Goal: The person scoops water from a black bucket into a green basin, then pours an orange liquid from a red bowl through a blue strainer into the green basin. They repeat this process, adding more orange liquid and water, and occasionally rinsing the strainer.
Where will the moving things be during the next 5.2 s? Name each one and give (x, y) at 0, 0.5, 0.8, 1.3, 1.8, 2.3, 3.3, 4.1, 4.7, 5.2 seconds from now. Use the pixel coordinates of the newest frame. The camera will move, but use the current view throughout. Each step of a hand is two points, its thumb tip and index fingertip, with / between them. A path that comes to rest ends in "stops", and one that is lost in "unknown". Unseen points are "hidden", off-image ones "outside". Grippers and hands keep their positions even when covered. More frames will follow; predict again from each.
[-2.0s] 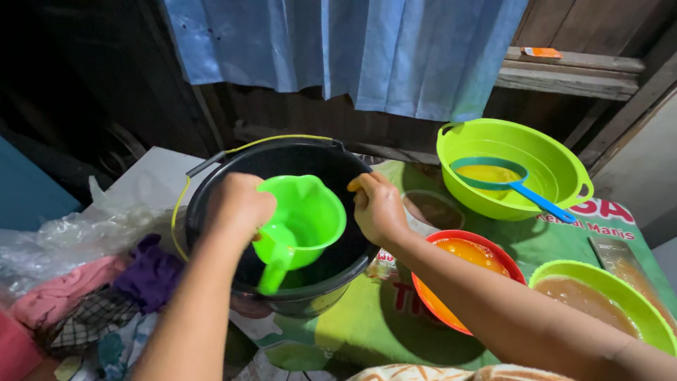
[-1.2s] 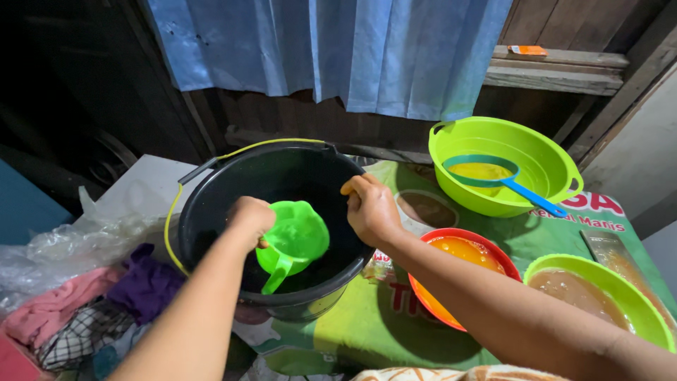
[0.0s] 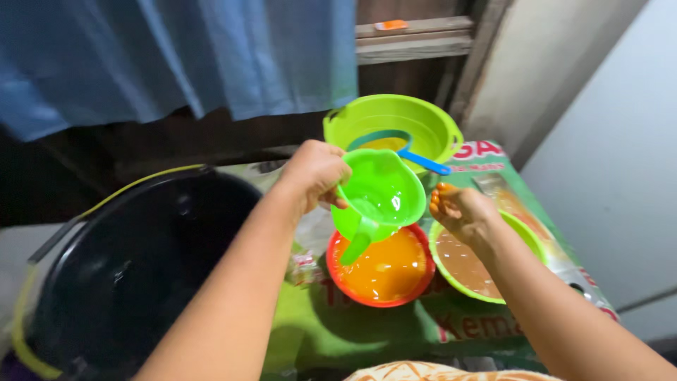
green plastic measuring jug: (378, 197) (443, 236) (454, 236) (441, 220) (446, 203) (446, 203) (268, 179) (236, 248) (217, 261) (217, 261)
long metal grater: (524, 224) (524, 224) (524, 224) (524, 224) (524, 224) (524, 224) (524, 224) (524, 224) (524, 224) (528, 238)
left hand: (348, 175)/(355, 171) (458, 194)/(453, 193) (478, 202)/(473, 199) (486, 197)/(485, 193) (513, 200)/(512, 196) (511, 210)/(513, 204) (258, 198)/(234, 164) (189, 232)/(136, 202) (404, 230)/(403, 202) (476, 250)/(469, 230)
right hand: (444, 194)/(440, 188) (481, 250)/(475, 244) (468, 243)/(461, 241) (468, 240)/(466, 234) (466, 229)/(461, 231) (474, 231)/(475, 237) (383, 185)/(374, 189) (293, 237)/(293, 231) (470, 227)/(469, 225) (551, 259)/(554, 245)

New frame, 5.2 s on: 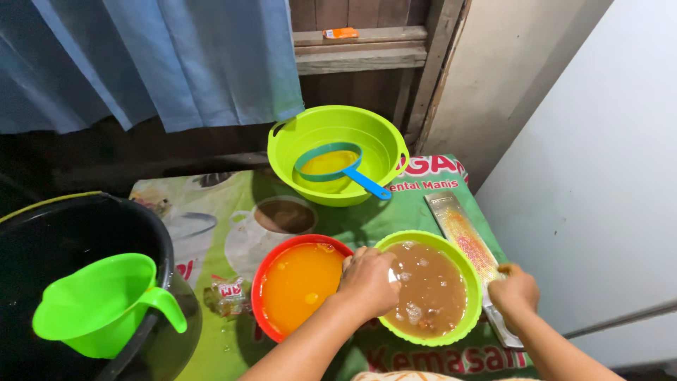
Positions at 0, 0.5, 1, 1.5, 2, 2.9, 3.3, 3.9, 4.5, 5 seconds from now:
small green bowl of brown liquid: (425, 288) (431, 281) (435, 278) (430, 277) (429, 283) (483, 288) (490, 288) (479, 276) stops
red bowl of orange liquid: (304, 287) (304, 287) (304, 287) (304, 287) (304, 287) (304, 287) (304, 287) (317, 283) (331, 276) (380, 245)
long metal grater: (474, 259) (484, 258) (468, 203) (454, 191) stops
left hand: (396, 285)/(393, 261) (425, 280)/(419, 257) (418, 275)/(410, 255) (400, 282)/(387, 262) (403, 265)/(386, 244) (451, 262)/(435, 243) (442, 265)/(424, 241) (267, 292)/(254, 292) (287, 286)/(286, 286) (346, 255)/(344, 254)
right hand: (494, 283)/(501, 267) (489, 317)/(520, 285) (472, 245)/(499, 220) (461, 232)/(477, 222) (467, 280)/(479, 307) (522, 283)/(534, 306) (530, 272)/(549, 290) (367, 254)/(367, 250) (377, 254)/(373, 248) (422, 229)/(417, 222)

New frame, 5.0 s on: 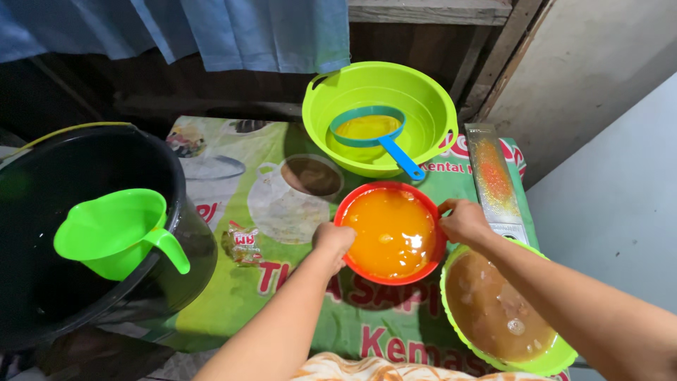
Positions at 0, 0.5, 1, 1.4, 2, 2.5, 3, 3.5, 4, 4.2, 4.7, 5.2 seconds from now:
black bucket with yellow handle: (87, 233) (87, 233) (87, 233) (87, 233) (140, 205) (147, 201) (140, 202) (122, 203) (107, 214) (104, 220) (109, 216) (115, 213)
red bowl of orange liquid: (389, 233) (411, 217) (405, 214) stops
small crumpled plastic packet: (241, 243) (241, 243) (241, 243) (241, 243) (241, 243) (241, 243) (241, 243) (234, 228) (199, 152) (199, 152) hidden hidden
large green basin with handles: (379, 119) (379, 119) (379, 119) (379, 119) (379, 119) (379, 119) (379, 119) (379, 119) (379, 119) (390, 115) (320, 125) (299, 216)
left hand: (351, 235)/(351, 233) (379, 224)/(375, 223) (227, 274)/(228, 277) (113, 318)/(116, 316) outside outside outside (23, 145)/outside (164, 175)/(158, 153) (191, 188)/(186, 169) (195, 184)/(187, 165) (197, 189)/(194, 170)
right hand: (442, 223)/(438, 214) (469, 207)/(459, 197) (427, 213)/(429, 211) (252, 200)/(252, 204) (158, 132)/(181, 140) (163, 153)/(178, 152) (171, 165)/(174, 181) (248, 239)/(261, 233) (316, 144)/(313, 151) (379, 149)/(375, 147) (335, 174)/(336, 171) (293, 280)/(294, 276)

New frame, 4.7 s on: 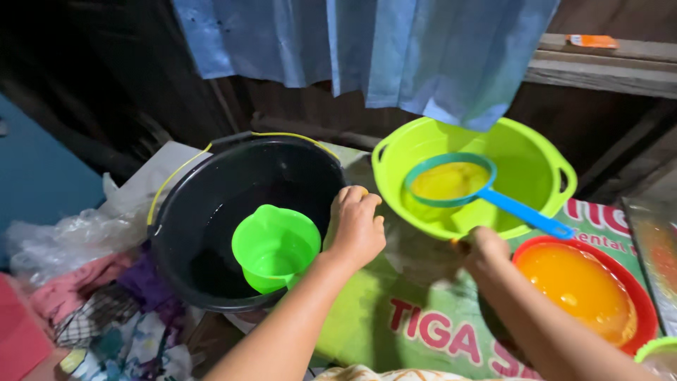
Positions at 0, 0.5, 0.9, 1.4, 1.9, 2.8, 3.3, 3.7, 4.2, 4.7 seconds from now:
small green bowl of brown liquid: (658, 361) (658, 361) (658, 361) (658, 361) outside outside outside outside outside (608, 234)
red bowl of orange liquid: (580, 293) (580, 293) (580, 293) (580, 293) (580, 293) (580, 293) (595, 302) (591, 303) (625, 339) outside
large green basin with handles: (473, 178) (446, 265) (437, 289) stops
left hand: (381, 220)/(378, 202) (382, 224)/(382, 206) (388, 233)/(387, 214) (436, 332)/(438, 316) (509, 375)/(511, 354) (585, 361)/(585, 373) (554, 327)/(549, 329) (555, 332)/(546, 329) (571, 366)/(561, 352) outside
right hand: (478, 228)/(477, 225) (432, 330)/(429, 324) (410, 358)/(395, 363) (599, 359)/(590, 359) outside outside outside outside outside (638, 276)/(625, 270)

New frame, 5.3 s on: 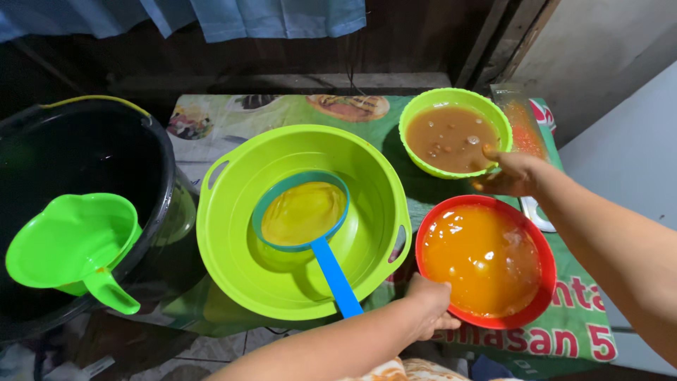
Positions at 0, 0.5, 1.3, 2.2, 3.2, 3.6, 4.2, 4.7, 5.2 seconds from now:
green plastic measuring jug: (74, 243) (74, 243) (55, 233) (351, 205) (484, 253) (482, 268) (476, 278) (480, 279) (487, 270)
large green basin with handles: (303, 220) (303, 220) (303, 220) (303, 220) (303, 220) (303, 220) (303, 220) (315, 234) (305, 239)
blue-handled strainer: (301, 211) (301, 211) (301, 172) (334, 199) (341, 194) (339, 194) (330, 187) (333, 187) (353, 211)
left hand: (452, 279)/(453, 277) (367, 257)/(323, 235) (274, 254)/(274, 247) (281, 293)/(282, 274) (304, 286)/(301, 270) (301, 283)/(298, 268) (295, 279)/(295, 262) (291, 278)/(291, 261) (301, 298)/(303, 280)
right hand: (487, 152)/(481, 164) (424, 166)/(418, 160) (51, 278)/(38, 243) (383, 199)/(394, 177) (466, 283)/(474, 263) (515, 273)/(521, 261) (506, 261)/(521, 249) (399, 282)/(417, 271) (524, 262)/(554, 270)

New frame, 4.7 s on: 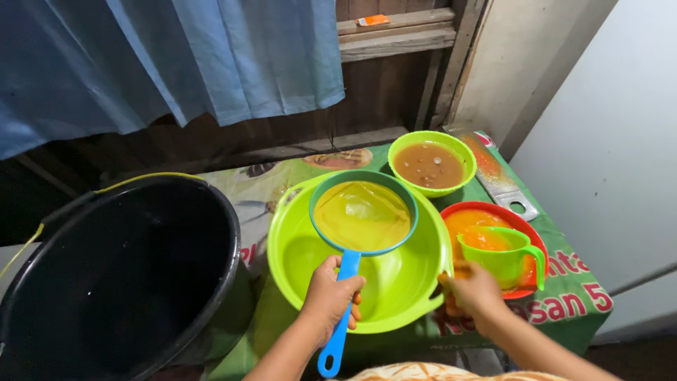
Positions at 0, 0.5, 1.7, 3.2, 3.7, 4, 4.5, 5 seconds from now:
green plastic measuring jug: (495, 255) (494, 255) (493, 245) (458, 205) (426, 199) (414, 198) (461, 174) (510, 220)
blue-handled strainer: (364, 213) (382, 229) (377, 230) (390, 235) (383, 235) (382, 233) (383, 222) (379, 211)
left hand: (362, 280)/(354, 270) (372, 297)/(367, 285) (368, 298)/(363, 285) (378, 306)/(368, 290) (370, 306)/(364, 292) (370, 305)/(364, 290) (369, 295)/(362, 284) (369, 282)/(360, 271)
right hand: (436, 275)/(445, 267) (519, 239)/(540, 242) (525, 246)/(528, 235) (476, 192)/(475, 168) (435, 202)/(427, 176) (423, 228)/(402, 203) (487, 167)/(493, 151) (508, 230)/(511, 206)

